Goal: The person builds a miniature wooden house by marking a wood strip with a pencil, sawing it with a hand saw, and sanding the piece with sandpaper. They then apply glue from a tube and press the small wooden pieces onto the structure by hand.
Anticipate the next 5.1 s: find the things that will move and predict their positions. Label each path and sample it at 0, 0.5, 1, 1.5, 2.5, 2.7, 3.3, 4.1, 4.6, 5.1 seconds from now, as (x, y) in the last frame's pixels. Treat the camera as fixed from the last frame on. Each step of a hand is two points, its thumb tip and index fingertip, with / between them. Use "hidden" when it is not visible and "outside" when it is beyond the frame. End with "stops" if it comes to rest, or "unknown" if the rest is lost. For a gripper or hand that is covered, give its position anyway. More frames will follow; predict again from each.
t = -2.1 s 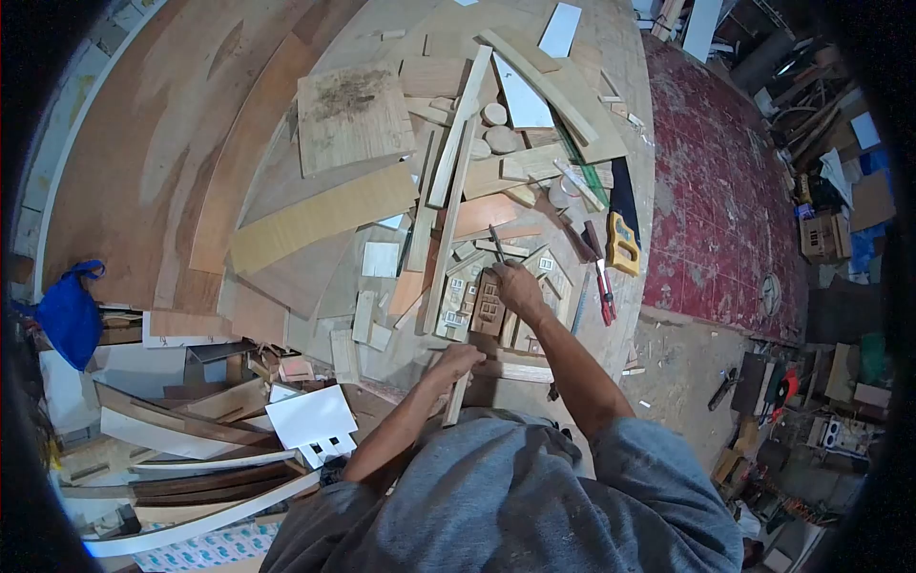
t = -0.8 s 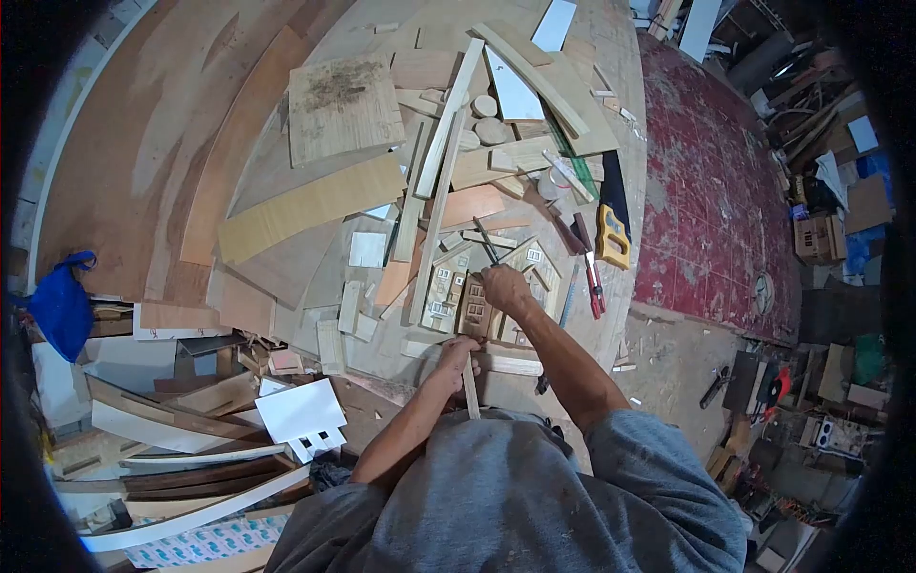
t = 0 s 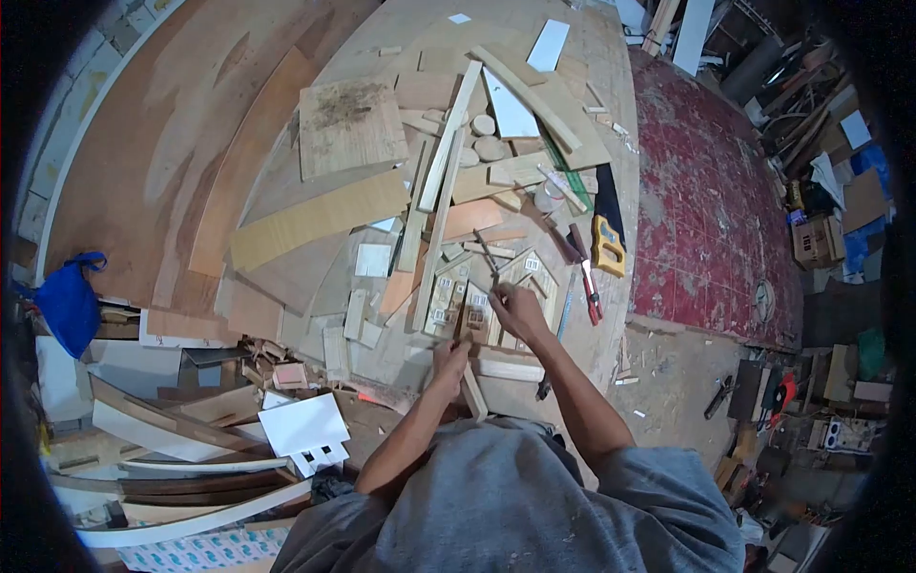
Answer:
flat pale wood strip: (472, 391) (495, 343) (513, 336) (495, 322) (488, 314) stops
left hand: (468, 336)/(470, 340) (491, 341)/(488, 317) (488, 346)/(474, 327) (487, 350)/(483, 342) (490, 346)/(480, 346) (488, 348)/(480, 346) (486, 355)/(477, 331) (491, 348)/(501, 309) (484, 346)/(495, 309) (471, 349)/(460, 325)
right hand: (492, 299)/(494, 287) (495, 367)/(493, 356) (529, 342)/(539, 324) (513, 311)/(516, 290) (504, 287)/(507, 279) (504, 288)/(506, 281) (533, 278)/(535, 264) (525, 366)/(524, 353) (512, 340)/(513, 317) (498, 338)/(502, 312)

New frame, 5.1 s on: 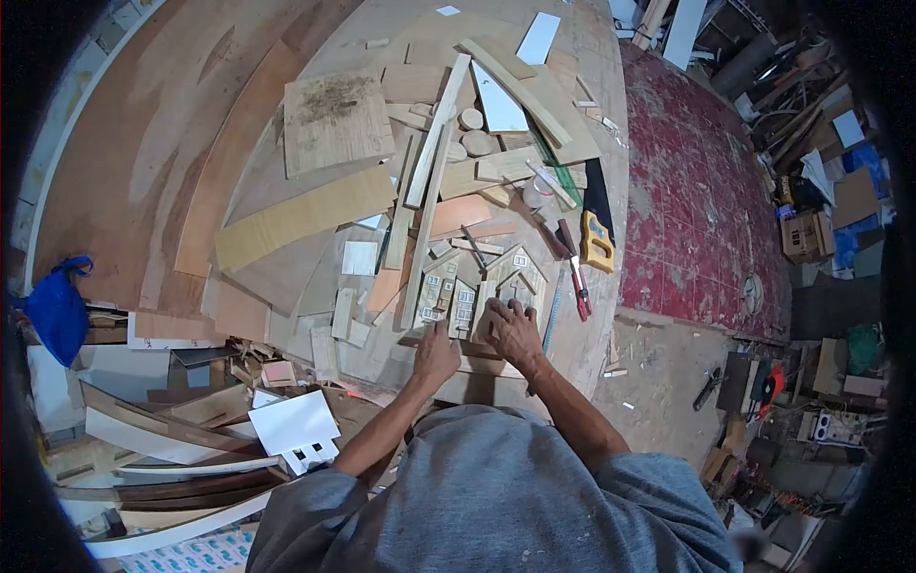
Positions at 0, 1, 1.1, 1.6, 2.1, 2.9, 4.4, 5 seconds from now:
left hand: (460, 347)/(449, 323) (449, 339)/(445, 324) (446, 336)/(446, 321) (453, 342)/(450, 324) (457, 343)/(453, 324) (472, 347)/(476, 328) (483, 348)/(489, 324) (477, 340)/(485, 324)
right hand: (487, 336)/(491, 310) (487, 345)/(492, 317) (486, 344)/(491, 316) (485, 352)/(492, 312) (483, 351)/(491, 312) (485, 349)/(490, 312) (552, 372)/(561, 350) (541, 382)/(550, 360)

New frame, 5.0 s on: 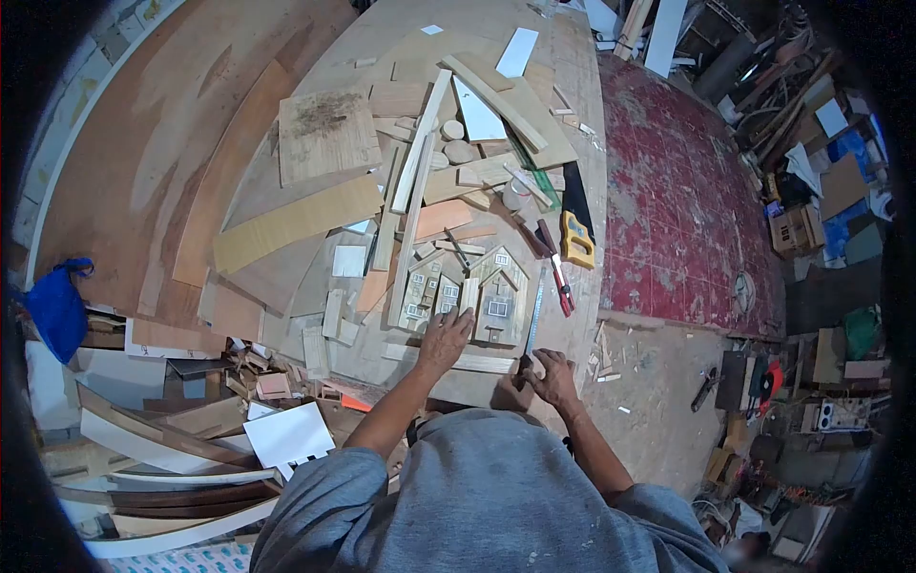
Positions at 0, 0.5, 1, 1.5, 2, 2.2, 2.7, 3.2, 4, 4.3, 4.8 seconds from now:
thin wooden stick: (459, 246) (459, 246) (459, 246) (459, 246) (459, 246) (459, 246) (459, 246) (459, 246) (485, 250) (457, 275) (457, 275)
right hand: (526, 374)/(534, 353) (540, 416)/(544, 422) (510, 382)/(508, 373) (513, 374)/(508, 362) (711, 394)/(691, 416) (716, 467)/(695, 492) (547, 402)/(545, 398) (513, 334)/(511, 327) (499, 243)/(499, 238) (475, 272)/(468, 269) (479, 273)/(471, 269)

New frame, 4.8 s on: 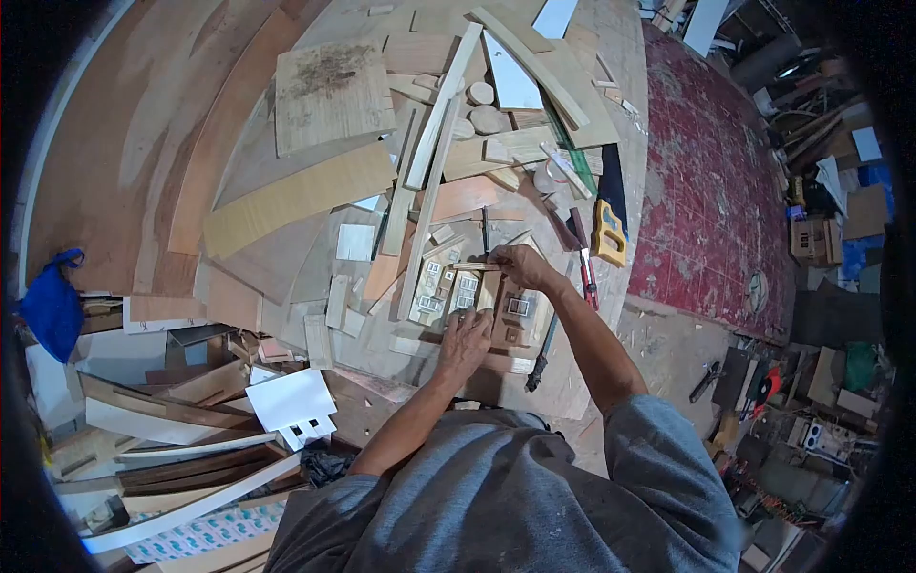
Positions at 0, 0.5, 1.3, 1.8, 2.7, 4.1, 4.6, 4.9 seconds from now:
flat pale wood strip: (488, 297) (489, 296) (488, 297) (497, 300) hidden (523, 407) (519, 425) (521, 430)
thin wooden stick: (477, 266) (483, 268) (496, 254) (503, 269) (505, 354) (529, 338) (520, 373) (522, 370)
left hand: (482, 336)/(484, 319) (483, 335)/(486, 319) (495, 330)/(488, 318) (492, 323)/(481, 301) (490, 397)/(484, 365) (549, 391)/(555, 345) (544, 406)/(551, 375) (544, 411)/(552, 376)
right hand: (502, 267)/(494, 262) (505, 269)/(496, 262) (519, 264)/(510, 250) (535, 281)/(523, 266) (516, 364)/(513, 351) (575, 349)/(573, 329) (579, 375)/(560, 352) (581, 369)/(564, 350)

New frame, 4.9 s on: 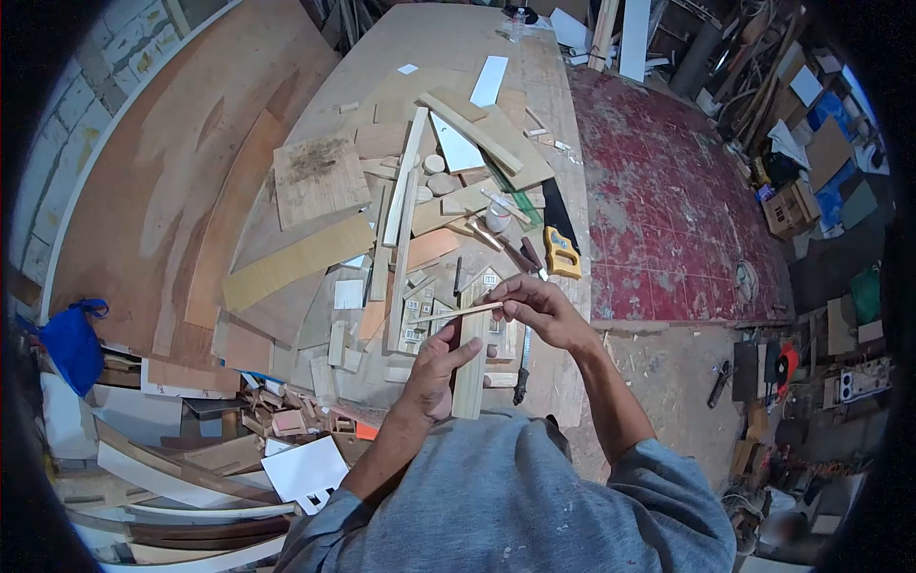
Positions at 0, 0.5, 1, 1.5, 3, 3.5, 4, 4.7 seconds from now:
flat pale wood strip: (469, 367) (473, 377) (473, 383) (475, 382) (486, 414) stops
thin wooden stick: (457, 312) (453, 328) (453, 334) (457, 339) (464, 370) (467, 372) (475, 371) (475, 371)
left hand: (480, 341)/(486, 321) (485, 354)/(489, 331) (481, 356)/(485, 338) (473, 354)/(485, 341) (493, 386)/(497, 372) (442, 375)/(417, 350) (464, 379)/(463, 371) (462, 381)/(458, 372)
right hand: (504, 307)/(490, 299) (499, 319)/(485, 315) (500, 328)/(485, 323) (499, 331)/(481, 321) (489, 379)/(492, 364) stops

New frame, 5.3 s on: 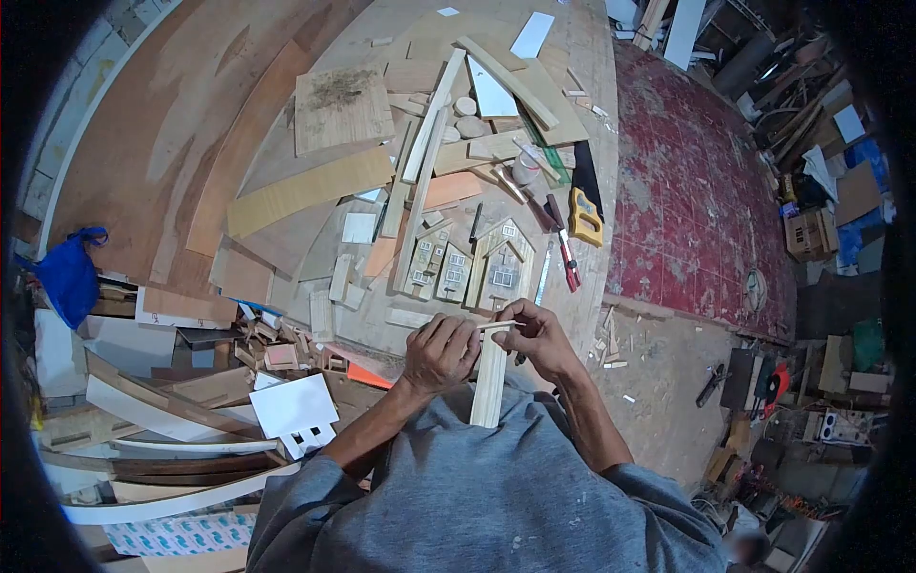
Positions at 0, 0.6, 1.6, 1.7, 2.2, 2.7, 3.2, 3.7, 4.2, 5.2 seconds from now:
right hand: (497, 340)/(502, 326) (498, 337)/(503, 321) (503, 333)/(507, 319) (503, 333)/(506, 319) (502, 336)/(506, 320) (502, 337)/(505, 318) (501, 337)/(503, 318) (498, 340)/(503, 319) (497, 338)/(503, 320) (573, 276)/(575, 268)

